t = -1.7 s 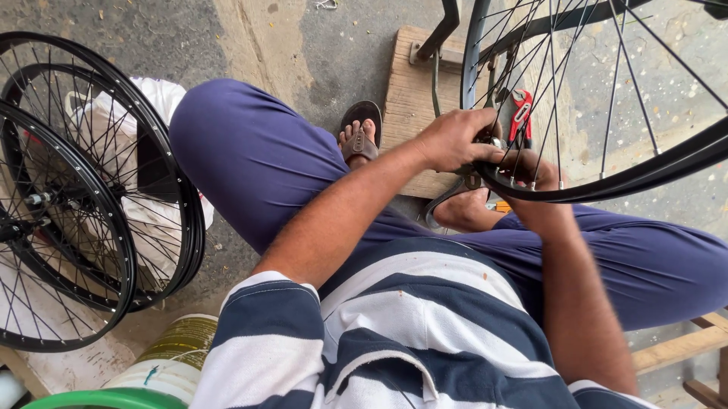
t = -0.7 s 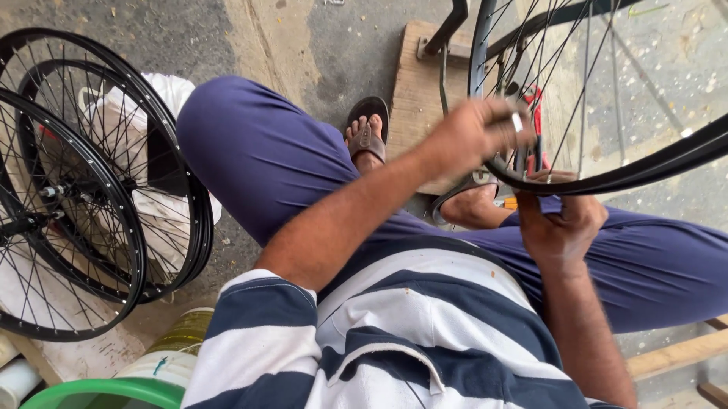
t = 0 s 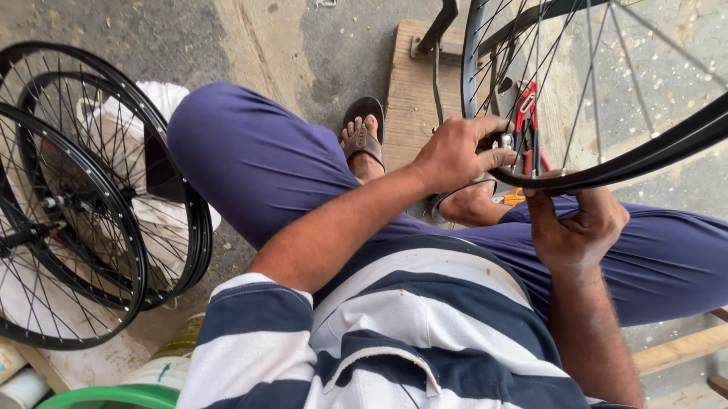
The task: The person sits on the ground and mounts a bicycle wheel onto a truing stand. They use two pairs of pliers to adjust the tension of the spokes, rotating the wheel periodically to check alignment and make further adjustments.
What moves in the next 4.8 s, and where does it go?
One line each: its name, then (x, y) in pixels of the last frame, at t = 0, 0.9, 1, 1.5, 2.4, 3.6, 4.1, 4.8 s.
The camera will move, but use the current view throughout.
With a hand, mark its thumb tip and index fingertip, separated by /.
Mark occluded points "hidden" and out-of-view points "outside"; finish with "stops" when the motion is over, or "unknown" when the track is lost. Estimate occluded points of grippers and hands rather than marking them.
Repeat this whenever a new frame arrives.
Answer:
black spoked bicycle wheel: (589, 77) (600, 73) (597, 75) (588, 80) (596, 63) (585, 88) (588, 101) (564, 124)
small round silver spoke wrench: (504, 142) (500, 157) (500, 156) (505, 143) (494, 144) (534, 123) (503, 151) hidden
left hand: (510, 158)/(507, 131) (499, 109)/(490, 115) (490, 93)/(484, 89) (499, 108)/(497, 105) (510, 145)/(485, 123) (493, 108)/(498, 104) (463, 131)/(464, 120) (480, 83)/(476, 73)
right hand: (535, 180)/(546, 181) (521, 166)/(522, 147) (511, 161)/(511, 146) (508, 147)/(507, 126) (493, 173)/(497, 163) (534, 123)/(531, 116) (485, 174)/(478, 163) (436, 166)/(435, 153)

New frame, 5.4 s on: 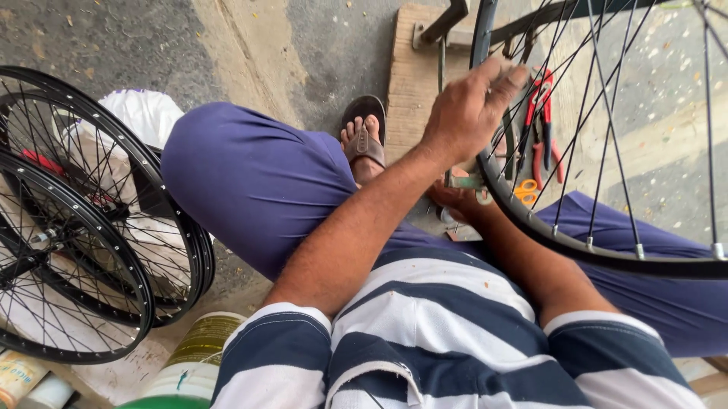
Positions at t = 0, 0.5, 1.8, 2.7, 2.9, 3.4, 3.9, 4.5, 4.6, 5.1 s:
black spoked bicycle wheel: (603, 119) (632, 53) (609, 97) (615, 104) (617, 101) (625, 97) (624, 96) (646, 81) (646, 82) (639, 96)
small round silver spoke wrench: hidden (565, 148) (535, 153) (510, 149) (509, 149) (510, 150) (508, 151) (527, 168) (537, 179) (500, 110)
left hand: (520, 79)/(516, 83) (527, 111)/(525, 107) (517, 118)/(524, 102) (521, 120)/(521, 108) (521, 119)/(520, 112) (523, 119)/(520, 115) (520, 125)/(514, 125) (534, 174)/(532, 151) (536, 190)/(552, 169) (519, 137)/(517, 113)
right hand: (444, 183)/(443, 174) (566, 150)/(562, 143) (529, 149)/(529, 135) (508, 161)/(501, 144) (514, 156)/(507, 142) (516, 153)/(516, 137) (515, 159)/(512, 143) (532, 202)/(537, 191) (554, 210)/(558, 201) (560, 209)/(565, 206)

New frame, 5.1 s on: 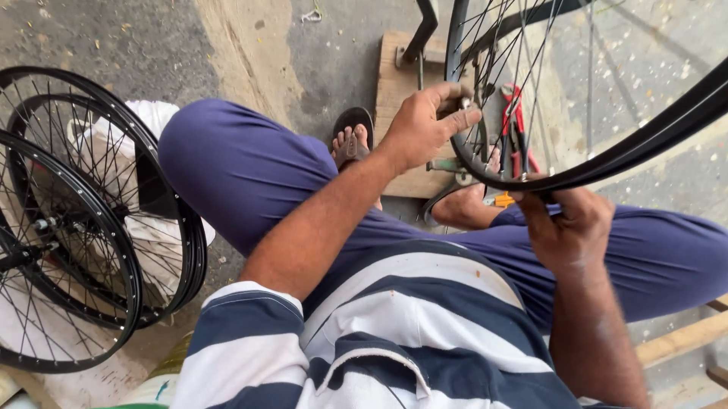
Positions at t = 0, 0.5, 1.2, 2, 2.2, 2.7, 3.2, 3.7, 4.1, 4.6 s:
black spoked bicycle wheel: (576, 77) (569, 85) (593, 36) outside outside (506, 111) (532, 137) stops
small round silver spoke wrench: (465, 106) (480, 142) (503, 165) hidden hidden hidden hidden hidden hidden hidden
left hand: (483, 127)/(482, 109) (487, 153)/(487, 137) (493, 160)/(509, 143) (526, 131)/(514, 108) (551, 172)/(531, 144) (438, 206)/(447, 181) (445, 209)/(444, 189) (459, 219)/(455, 193) (451, 209)/(451, 192) (450, 219)/(443, 198)
right hand: (523, 187)/(526, 183) (523, 182)/(533, 179) (539, 188)/(544, 178) (433, 148)/(437, 136) (448, 131)/(453, 120) (510, 154)/(509, 144) (467, 169)/(462, 165) (466, 171)/(459, 175) (466, 175)/(464, 170) (470, 160)/(465, 162)

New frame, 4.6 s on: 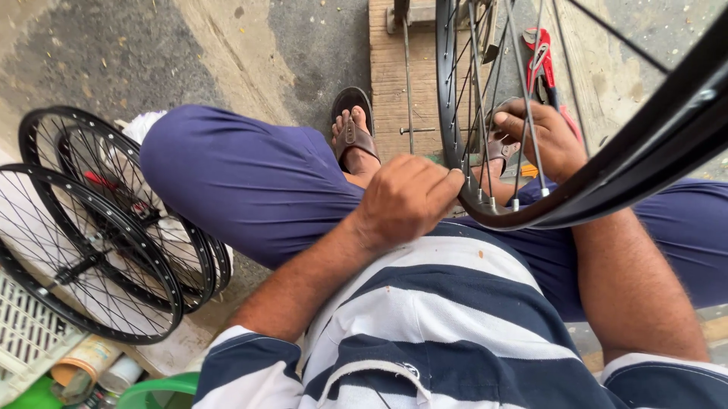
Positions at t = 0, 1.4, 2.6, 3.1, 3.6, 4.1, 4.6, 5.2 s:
black spoked bicycle wheel: (566, 100) (588, 57) (590, 56) (589, 55) (576, 58) (586, 53) (565, 59) (556, 68)
small round silver spoke wrench: hidden (491, 126) (497, 144) (496, 99) (476, 118) (475, 112) (484, 135) (516, 142)
left hand: (465, 202)/(456, 178) (491, 72)/(474, 24) (502, 73)/(475, 57) (499, 67)/(476, 39) (502, 70)/(478, 48) (501, 70)/(478, 50) (503, 84)/(478, 75) (513, 88)/(491, 78)
right hand: (498, 118)/(493, 121) (481, 137)/(492, 117) (487, 150)/(500, 127) (491, 105)/(490, 88) (468, 120)/(470, 103) (453, 114)/(483, 101) (491, 123)/(488, 99) (526, 140)/(512, 117)

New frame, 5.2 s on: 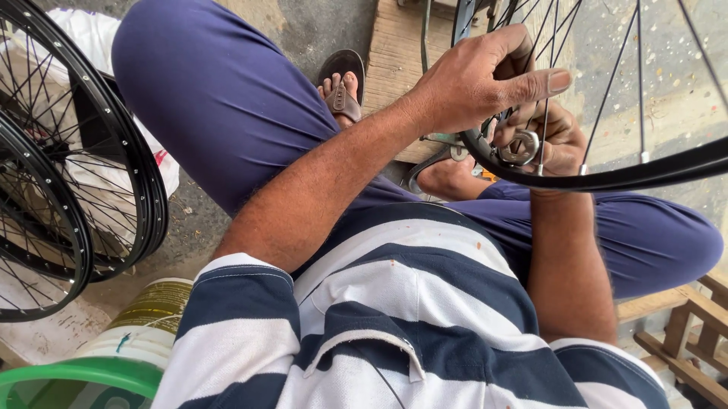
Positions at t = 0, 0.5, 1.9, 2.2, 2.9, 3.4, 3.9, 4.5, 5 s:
black spoked bicycle wheel: (589, 82) (596, 86) (593, 84) (604, 78) (601, 69) (595, 80) (591, 82) (617, 78) (599, 83)
small round silver spoke wrench: (519, 147) (487, 123) (494, 121) (501, 111) (476, 59) (482, 105) (498, 120) (539, 146) (487, 111)
left hand: (555, 89)/(518, 81) (523, 84)/(496, 66) (503, 134)/(491, 110) (511, 124)/(497, 93) (494, 84)/(488, 55) (488, 120)/(490, 93) (504, 135)/(497, 121) (526, 150)/(550, 127) (503, 94)/(493, 74)
right hand: (530, 146)/(517, 123) (490, 119)/(489, 93) (487, 160)/(504, 144) (486, 154)/(500, 143) (515, 167)/(534, 157) (504, 162)/(514, 149) (519, 166)/(527, 159) (568, 173)/(586, 163) (489, 111)/(490, 93)

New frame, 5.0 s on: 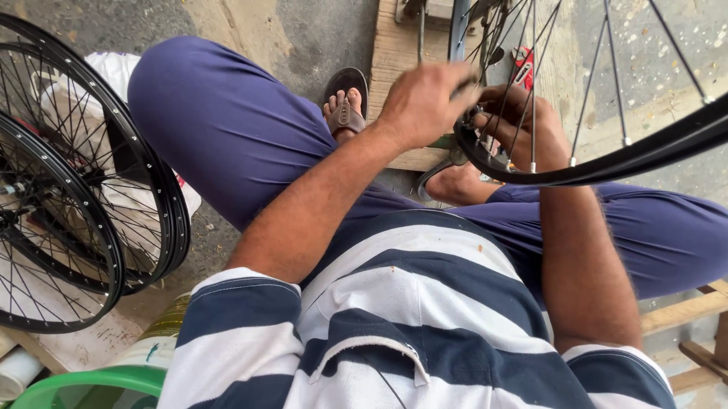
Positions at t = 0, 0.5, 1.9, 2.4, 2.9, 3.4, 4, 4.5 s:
black spoked bicycle wheel: (585, 80) (571, 84) (578, 94) (583, 79) (575, 73) (575, 80) (579, 77) (581, 73)
small round silver spoke wrench: (475, 116) (502, 100) (494, 122) (489, 116) (488, 118) (488, 120) (488, 118) (475, 108)
left hand: (490, 98)/(480, 79) (502, 84)/(496, 78) (509, 127)/(500, 100) (498, 127)/(480, 100) (509, 97)/(497, 89) (497, 90)/(486, 84) (493, 136)/(499, 112) (493, 113)/(474, 91)
right hand: (477, 116)/(477, 98) (505, 93)/(513, 79) (489, 172)/(494, 166) (495, 166)/(497, 150) (497, 104)/(504, 91) (493, 122)/(492, 101) (500, 136)/(508, 128) (485, 106)/(488, 99)

